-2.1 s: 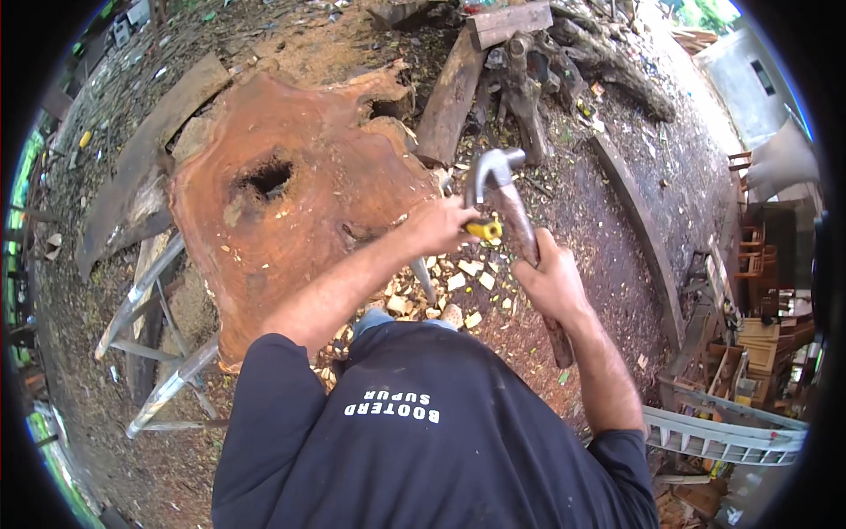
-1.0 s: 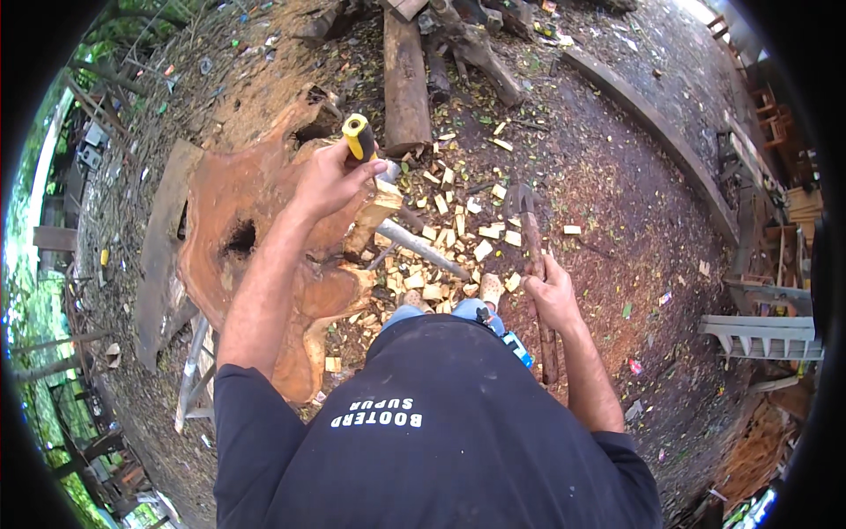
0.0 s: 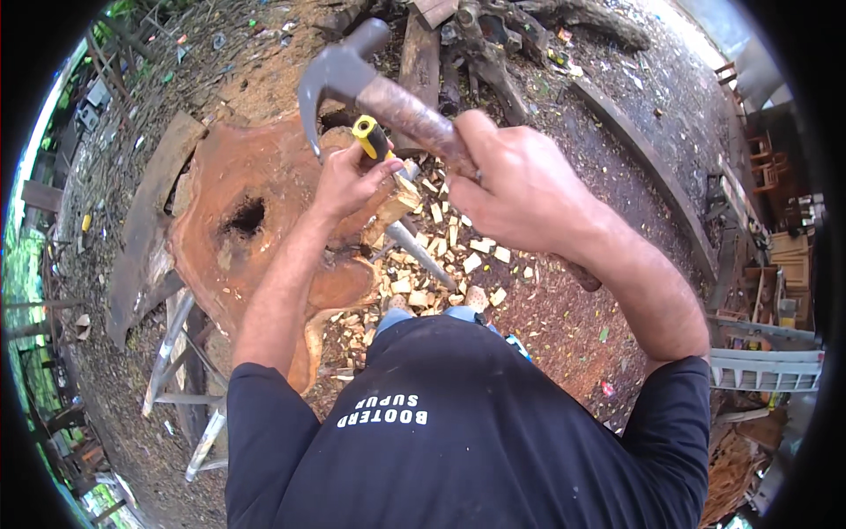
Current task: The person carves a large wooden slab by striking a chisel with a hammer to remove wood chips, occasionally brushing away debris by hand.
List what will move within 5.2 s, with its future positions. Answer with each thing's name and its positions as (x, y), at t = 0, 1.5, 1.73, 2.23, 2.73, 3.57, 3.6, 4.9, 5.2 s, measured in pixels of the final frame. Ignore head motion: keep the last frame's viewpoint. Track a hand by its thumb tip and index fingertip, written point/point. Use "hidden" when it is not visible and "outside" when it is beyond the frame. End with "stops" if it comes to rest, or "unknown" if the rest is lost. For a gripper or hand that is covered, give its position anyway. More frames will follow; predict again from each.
claw hammer with wooden handle: (430, 130) (432, 159) (437, 88) (423, 105) (434, 90) (531, 285) (531, 290) (529, 278) (532, 262)
chisel with yellow and black handle: (381, 151) (380, 163) (383, 160) (388, 159) (393, 158) (413, 189) (426, 194) (386, 124) (382, 127)
left hand: (398, 162)/(386, 145) (396, 161)/(385, 149) (398, 164)/(386, 152) (405, 165)/(390, 154) (411, 162)/(395, 154) (433, 183)/(435, 173) (443, 194)/(446, 183) (407, 118)/(399, 111) (403, 120)/(395, 113)
right hand: (466, 172)/(478, 151) (452, 174)/(467, 154) (443, 130)/(473, 112) (436, 158)/(460, 135) (445, 154)/(465, 131) (525, 291)/(526, 289) (525, 297)/(526, 296) (521, 288)/(522, 285) (522, 275)/(523, 269)

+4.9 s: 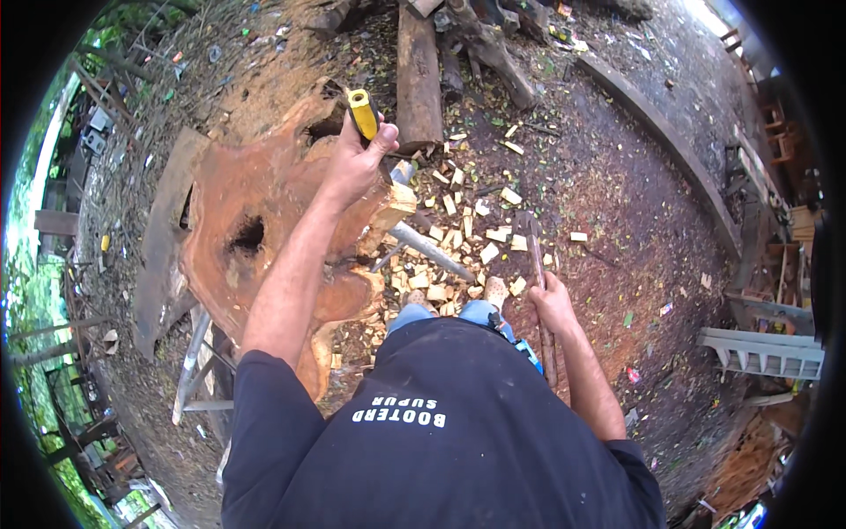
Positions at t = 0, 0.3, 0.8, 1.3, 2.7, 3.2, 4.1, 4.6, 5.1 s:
claw hammer with wooden handle: (539, 275) (540, 260) (534, 250) (536, 241) (441, 78) (448, 118) (448, 126) (443, 125) (488, 124)
chisel with yellow and black handle: (369, 131) (365, 135) (367, 138) (373, 135) (390, 125) (400, 131) (397, 138) (390, 142) (393, 134)
left hand: (389, 123)/(382, 115) (385, 125)/(377, 118) (384, 126)/(378, 119) (391, 126)/(383, 121) (414, 118)/(403, 114) (419, 119)/(408, 117) (417, 125)/(404, 122) (415, 134)/(407, 130) (415, 121)/(405, 125)
right hand: (530, 287)/(532, 282) (530, 275)/(531, 268) (525, 268)/(526, 257) (528, 258)/(530, 248) (448, 113)/(456, 105) (446, 109)/(467, 106) (449, 125)/(462, 113) (443, 136)/(457, 125) (483, 137)/(488, 137)

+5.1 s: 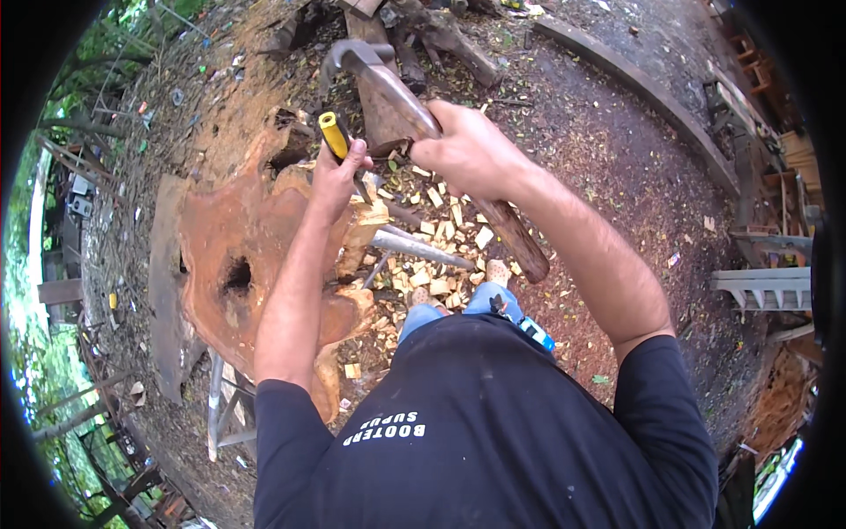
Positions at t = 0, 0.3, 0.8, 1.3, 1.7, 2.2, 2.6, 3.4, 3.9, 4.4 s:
claw hammer with wooden handle: (423, 126) (453, 120) (465, 116) (508, 130) (452, 136) (458, 131) (452, 126) (446, 218) (501, 243) (577, 270)
chisel with yellow and black handle: (344, 153) (364, 149) (371, 166) (363, 174) (356, 177) (352, 177) (358, 179) (379, 193) (350, 188) (448, 261)
left hand: (361, 135)/(354, 140) (390, 135)/(376, 141) (400, 159)/(391, 157) (395, 163)/(381, 172) (386, 167)/(374, 171) (386, 166)/(375, 169) (386, 166)/(375, 171) (404, 187)/(392, 177) (382, 173)/(369, 186) (470, 244)/(445, 247)
right hand: (419, 142)/(428, 138) (449, 140)/(452, 133) (466, 160)/(467, 139) (472, 183)/(481, 158) (446, 191)/(461, 157) (443, 197)/(456, 168) (445, 183)/(459, 148) (452, 237)/(461, 221) (499, 258)/(509, 249) (535, 279)/(546, 262)

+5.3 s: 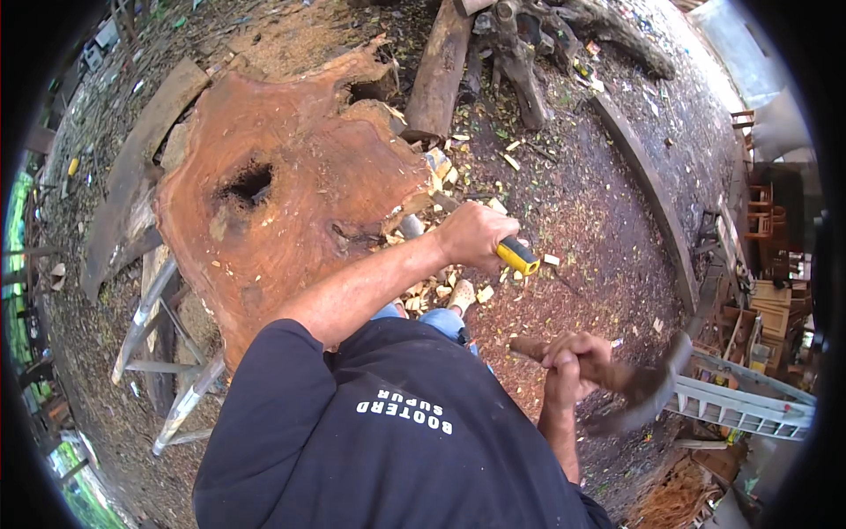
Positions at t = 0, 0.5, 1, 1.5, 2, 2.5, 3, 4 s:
claw hammer with wooden handle: (605, 373) (605, 347) (624, 348) (625, 365) (606, 332) (560, 280) (537, 279) (545, 280)
chisel with yellow and black handle: (501, 246) (497, 232) (492, 214) (491, 217) (493, 215) (495, 218) stops
left hand: (513, 244)/(503, 236) (508, 230)/(495, 224) (502, 215)/(493, 209) (502, 220)/(496, 211) (505, 218)/(493, 209) (509, 220)/(493, 211) (507, 228)/(503, 218) (506, 225)/(505, 215)
right hand: (565, 347)/(578, 341) (565, 321)/(577, 316) (576, 307)/(584, 303) (585, 318)/(597, 310) (552, 288)/(552, 280) (536, 282)/(532, 282) (524, 287)/(524, 272) (532, 273)/(532, 267)

